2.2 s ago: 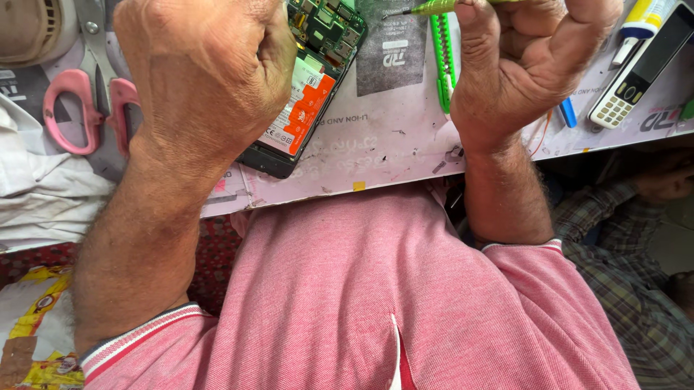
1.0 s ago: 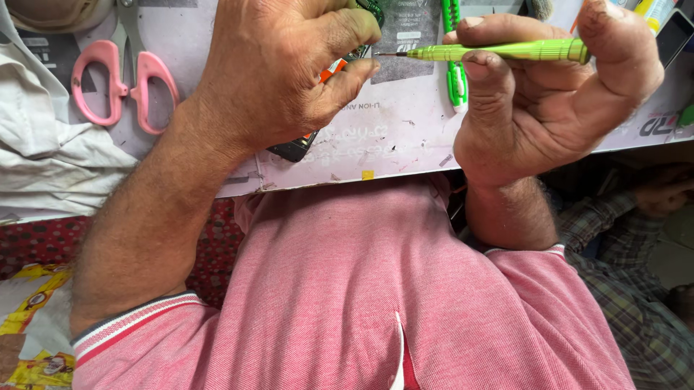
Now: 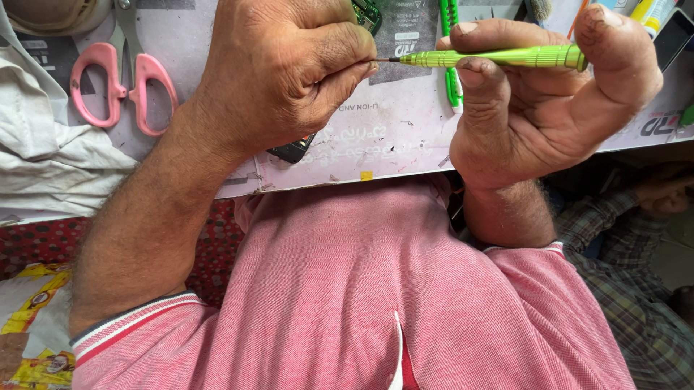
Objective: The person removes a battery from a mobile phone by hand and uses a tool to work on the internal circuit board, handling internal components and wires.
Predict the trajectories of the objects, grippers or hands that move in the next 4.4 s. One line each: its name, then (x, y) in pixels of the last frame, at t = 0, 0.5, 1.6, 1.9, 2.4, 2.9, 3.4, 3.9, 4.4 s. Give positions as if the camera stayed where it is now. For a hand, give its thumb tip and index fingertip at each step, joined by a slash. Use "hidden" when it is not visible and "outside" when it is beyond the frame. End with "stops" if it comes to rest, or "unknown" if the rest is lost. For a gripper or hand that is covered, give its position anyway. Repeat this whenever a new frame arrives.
green precision screwdriver: (488, 57) (488, 48) outside outside outside outside outside outside outside
opened smartphone with orange battery: (323, 71) (323, 71) (330, 60) (333, 57) (337, 57) (332, 61) (330, 76) (327, 75) (330, 70)
left hand: (362, 68)/(358, 60) (362, 62)/(358, 63) (351, 87)/(333, 15) (354, 83)/(340, 3) (359, 71)/(336, 4) (350, 72)/(328, 15) (347, 80)/(316, 40) (346, 75)/(319, 37) (339, 68)/(318, 35)
right hand: (475, 65)/(609, 27) (474, 55)/(609, 18) (435, 12)/outside (441, 11)/outside (436, 2)/outside (410, 2)/outside (417, 5)/outside outside outside

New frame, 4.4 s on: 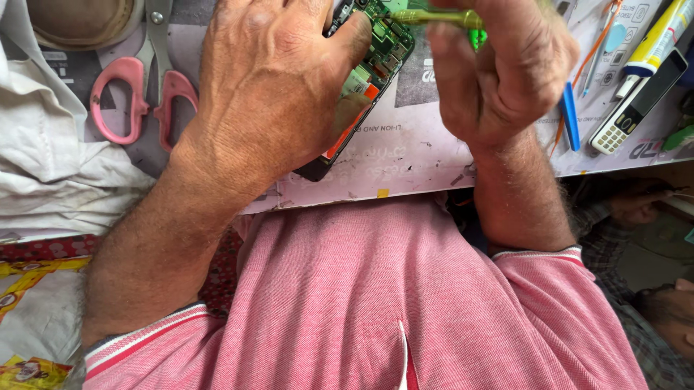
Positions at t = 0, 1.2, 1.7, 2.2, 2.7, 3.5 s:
green precision screwdriver: (436, 17) (426, 22) (434, 10) (436, 10) (435, 6) (418, 17)
left hand: (358, 81)/(343, 49) (362, 88)/(346, 41) (358, 83)/(353, 24) (360, 84)/(353, 29) (365, 91)/(352, 35) (361, 88)/(349, 39)
right hand: (434, 17)/outside (415, 37)/outside (424, 17)/outside (432, 9)/outside (444, 8)/outside (419, 19)/outside

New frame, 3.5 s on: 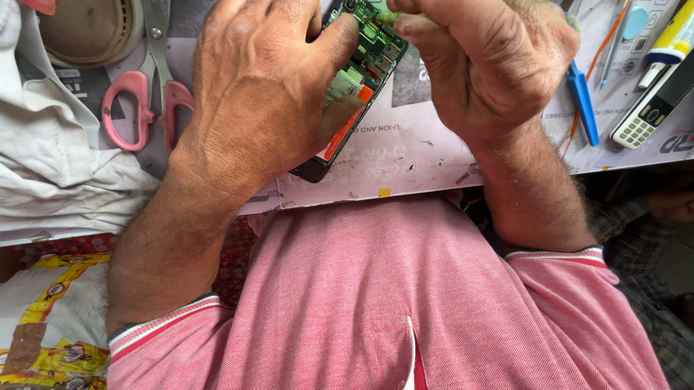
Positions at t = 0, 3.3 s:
opened smartphone with orange battery: (347, 85) (305, 117)
left hand: (355, 92)/(339, 43) (308, 149)/(277, 128)

